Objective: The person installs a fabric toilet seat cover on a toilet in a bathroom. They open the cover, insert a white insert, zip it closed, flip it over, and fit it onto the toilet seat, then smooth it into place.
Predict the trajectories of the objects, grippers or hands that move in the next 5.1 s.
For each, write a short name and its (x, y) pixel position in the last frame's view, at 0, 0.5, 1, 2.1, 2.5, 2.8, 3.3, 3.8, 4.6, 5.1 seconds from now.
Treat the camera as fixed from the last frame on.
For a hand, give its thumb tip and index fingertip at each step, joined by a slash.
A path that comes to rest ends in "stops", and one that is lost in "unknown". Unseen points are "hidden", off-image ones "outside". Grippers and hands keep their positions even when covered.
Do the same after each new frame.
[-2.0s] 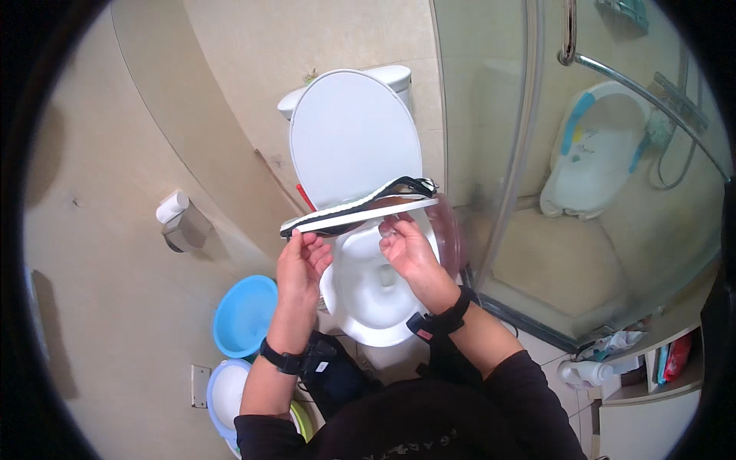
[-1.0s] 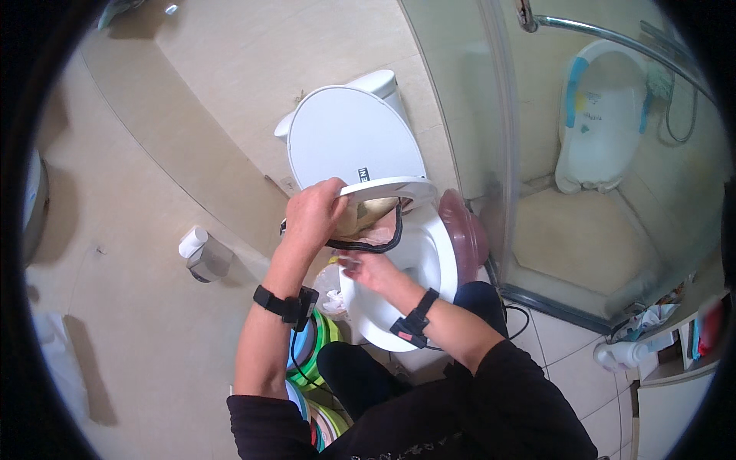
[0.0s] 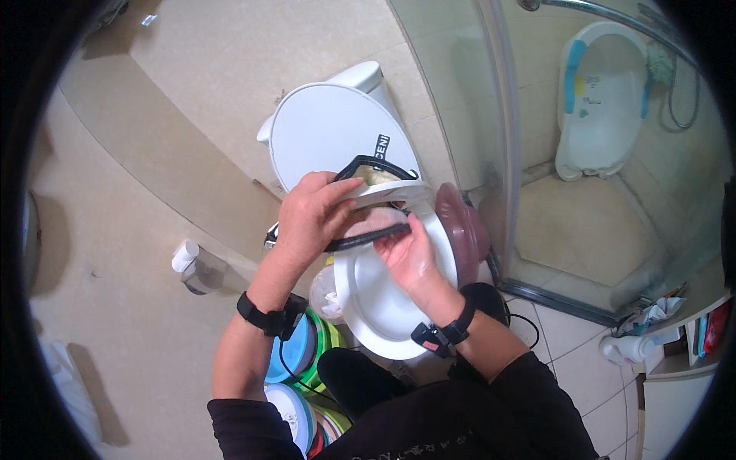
green and orange fabric toilet seat cover: (366, 209) (320, 227) (290, 245) (334, 220) (327, 224) (328, 220) (340, 206) (318, 190) (335, 205) (340, 197)
white plastic toilet seat: (377, 192) (311, 224) (279, 246) (333, 214) (326, 210) (328, 205) (359, 187) hidden hidden hidden
left hand: (351, 207)/(354, 178) (384, 220)/(390, 189) (358, 222)/(346, 196) (271, 239)/(265, 222) (250, 227)/(248, 217) (254, 221)/(251, 211) (250, 211)/(243, 205) (268, 210)/(266, 206) (268, 234)/(261, 227) (325, 168)/(317, 143)
right hand: (412, 212)/(391, 211) (417, 202)/(405, 202) (383, 207)/(378, 185) (379, 202)/(379, 189) (378, 203)/(375, 186) (386, 213)/(377, 177) (262, 219)/(266, 215) (321, 142)/(323, 145) (420, 182)/(422, 172) (384, 182)/(393, 173)

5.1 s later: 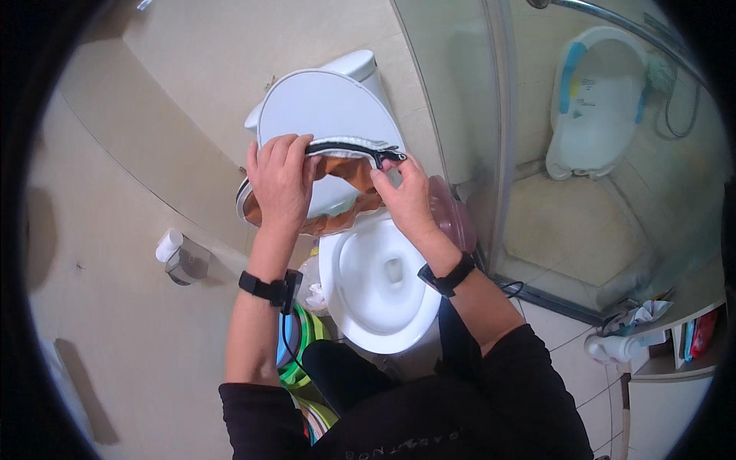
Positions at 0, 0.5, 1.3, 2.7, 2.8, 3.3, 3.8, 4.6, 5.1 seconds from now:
green and orange fabric toilet seat cover: (328, 187) (320, 180) (336, 178) (382, 278) (384, 281) (371, 275) (340, 180) (368, 242) (393, 286)
left hand: (314, 157)/(307, 131) (311, 141)/(308, 127) (311, 149)/(307, 134) (409, 287)/(406, 277) (378, 270)/(372, 255) (291, 286)/(301, 284) (272, 211)/(303, 217) (305, 236)/(313, 232) (311, 233)/(318, 229)
right hand: (374, 173)/(383, 164) (389, 218)/(389, 201) (421, 180)/(427, 183) (430, 210)/(428, 217) (430, 209)/(428, 217) (432, 194)/(431, 206) (423, 170)/(415, 176) (429, 185)/(420, 191) (428, 193)/(423, 190)

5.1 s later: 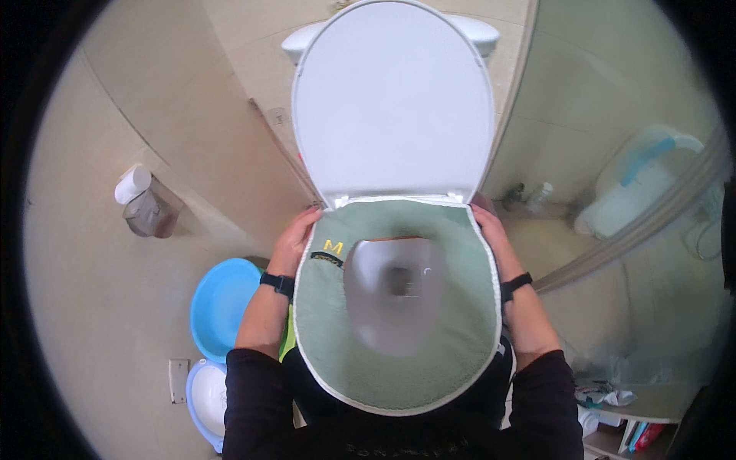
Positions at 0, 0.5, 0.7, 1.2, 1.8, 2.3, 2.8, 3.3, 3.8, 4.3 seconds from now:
green and orange fabric toilet seat cover: (398, 304) (400, 304) (397, 305) (394, 306) (397, 304) (399, 291) (392, 295) (387, 292) (395, 296) (397, 292)
left hand: (315, 210)/(324, 206) (327, 208)/(332, 211) (324, 203)/(330, 206) (320, 210)/(323, 213) (320, 211)/(320, 216) (316, 236)/(320, 239) (313, 220)/(321, 221) (314, 216)/(315, 221) (312, 298)/(314, 301) (324, 324)/(324, 330)
right hand: (470, 211)/(463, 203) (473, 212)/(469, 221) (471, 214)/(467, 224) (468, 209)/(466, 214) (468, 208)/(467, 211) (475, 217)/(473, 228) (482, 213)/(476, 220) (463, 204)/(462, 209) (476, 258)/(472, 264) (478, 264)/(471, 269)

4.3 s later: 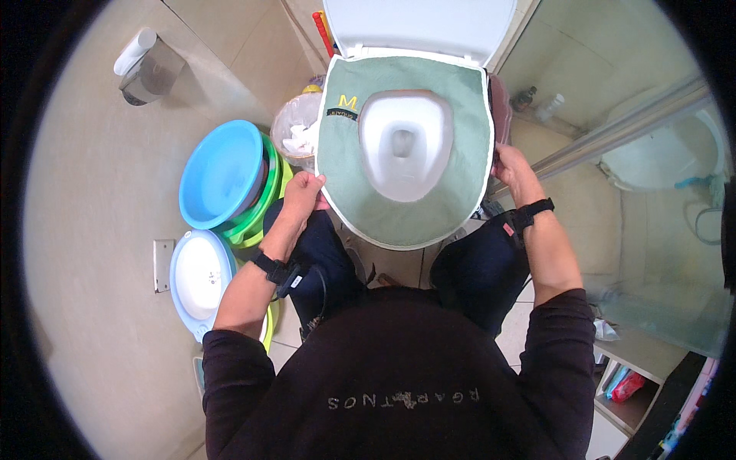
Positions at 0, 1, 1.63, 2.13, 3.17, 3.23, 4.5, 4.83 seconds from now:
green and orange fabric toilet seat cover: (404, 149) (405, 143) (420, 143) (419, 142) (414, 132) (414, 132) (403, 154) (403, 153)
left hand: (323, 176)/(322, 183) (319, 198)/(310, 197) (454, 199)/(458, 192) (450, 204)/(454, 192) (446, 231)/(453, 221) (445, 233)/(453, 223) (372, 109)/(365, 76) (377, 111)/(385, 79)
right hand: (487, 142)/(479, 145) (468, 195)/(461, 195) (481, 209)/(480, 202) (454, 215)/(458, 214) (487, 96)/(488, 95) (487, 87)/(487, 87) (416, 106)/(421, 75) (433, 121)/(435, 91)

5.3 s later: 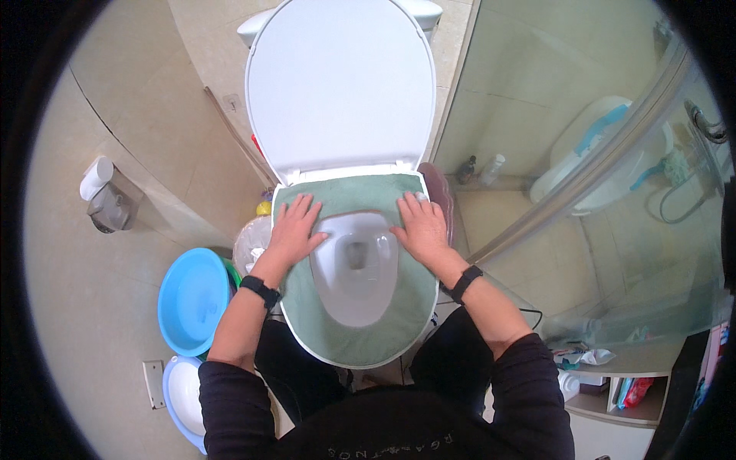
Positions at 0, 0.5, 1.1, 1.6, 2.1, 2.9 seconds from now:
left hand: (322, 238)/(317, 202) (346, 242)/(344, 221) (304, 321)/(287, 295) (292, 278)/(274, 264) (288, 269)/(277, 262) (307, 360)/(293, 354)
right hand: (395, 229)/(402, 200) (427, 203)/(430, 195) (397, 335)/(399, 305) (413, 288)/(430, 260) (427, 267)/(437, 252) (460, 320)/(466, 315)

